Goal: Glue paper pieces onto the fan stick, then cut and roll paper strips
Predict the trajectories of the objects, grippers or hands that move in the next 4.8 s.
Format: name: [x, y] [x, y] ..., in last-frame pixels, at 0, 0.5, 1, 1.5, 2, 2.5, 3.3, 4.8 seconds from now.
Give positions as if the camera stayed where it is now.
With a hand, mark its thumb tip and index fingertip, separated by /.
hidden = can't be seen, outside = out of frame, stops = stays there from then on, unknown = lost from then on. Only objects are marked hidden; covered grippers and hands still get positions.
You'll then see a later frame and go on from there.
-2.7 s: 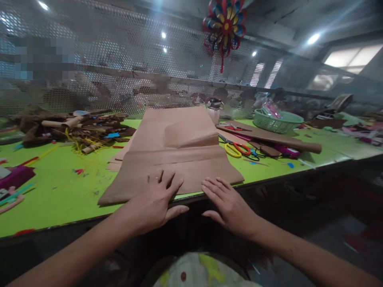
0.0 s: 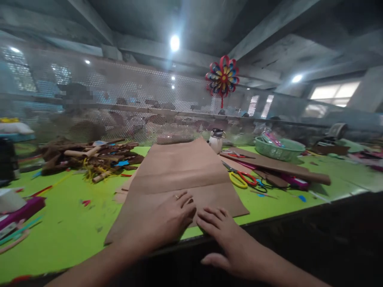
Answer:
red and black utility knife: [236, 155] [236, 155] [236, 155] [236, 155] [239, 155] [243, 154] [242, 167] [258, 172]
yellow-handled scissors: [235, 177] [235, 177] [235, 177] [235, 177] [235, 177] [235, 177] [241, 175] [246, 163]
red-handled scissors: [246, 177] [246, 177] [246, 177] [246, 177] [246, 177] [246, 177] [249, 174] [253, 164]
left hand: [196, 216]/[199, 212] [197, 212]/[192, 200] [204, 197]/[195, 192] [200, 194]/[198, 190] unknown
right hand: [207, 253]/[198, 219] [236, 177]/[238, 178] [237, 176]/[237, 168] [240, 162]/[242, 162] unknown

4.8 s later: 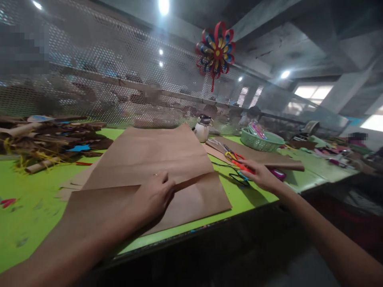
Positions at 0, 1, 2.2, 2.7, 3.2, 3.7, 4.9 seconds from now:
large brown kraft paper sheet: [150, 174] [161, 177] [168, 176] [168, 178] [164, 177] [162, 176] [157, 175]
red and black utility knife: [242, 167] [251, 211] [262, 214] [265, 216] [261, 218] [262, 217] [258, 208]
red-handled scissors: [237, 156] [245, 158] stops
left hand: [174, 188]/[172, 192] [200, 208]/[203, 199] [199, 205]/[205, 198] [200, 205]/[205, 197] [199, 204]/[204, 197] [199, 205]/[204, 197] [206, 191]/[198, 183]
right hand: [241, 170]/[235, 160] [257, 214]/[244, 204] [266, 217]/[252, 207] [270, 220]/[255, 209] [269, 223]/[253, 212] [269, 221]/[255, 211] [261, 211]/[249, 200]

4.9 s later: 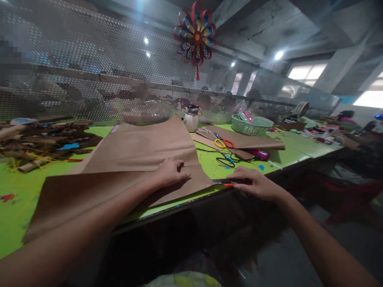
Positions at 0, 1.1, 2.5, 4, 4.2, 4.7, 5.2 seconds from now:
red and black utility knife: [230, 183] [225, 189] [225, 195] [196, 204] [187, 207] [173, 211] [191, 211]
left hand: [190, 174]/[184, 170] [186, 172]/[186, 168] [175, 187]/[183, 183] [174, 185]/[183, 180] [173, 184]/[183, 180] [173, 186]/[182, 182] [187, 184]/[188, 184]
right hand: [236, 186]/[227, 178] [231, 193]/[221, 185] [235, 200]/[224, 191] [204, 208]/[193, 199] [195, 211]/[183, 202] [182, 217]/[171, 208] [200, 215]/[189, 208]

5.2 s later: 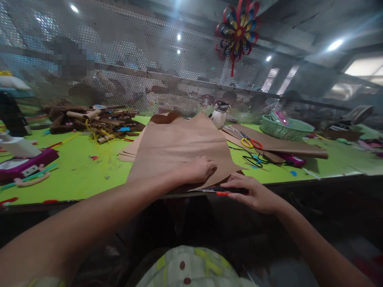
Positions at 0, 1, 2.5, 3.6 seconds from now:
red and black utility knife: [221, 191] [208, 193] [163, 205] [150, 209]
left hand: [217, 170]/[216, 171] [189, 175]/[196, 174] stops
right hand: [229, 196]/[220, 188] [218, 199]/[207, 190] [172, 211]/[160, 203] [160, 216]/[149, 207]

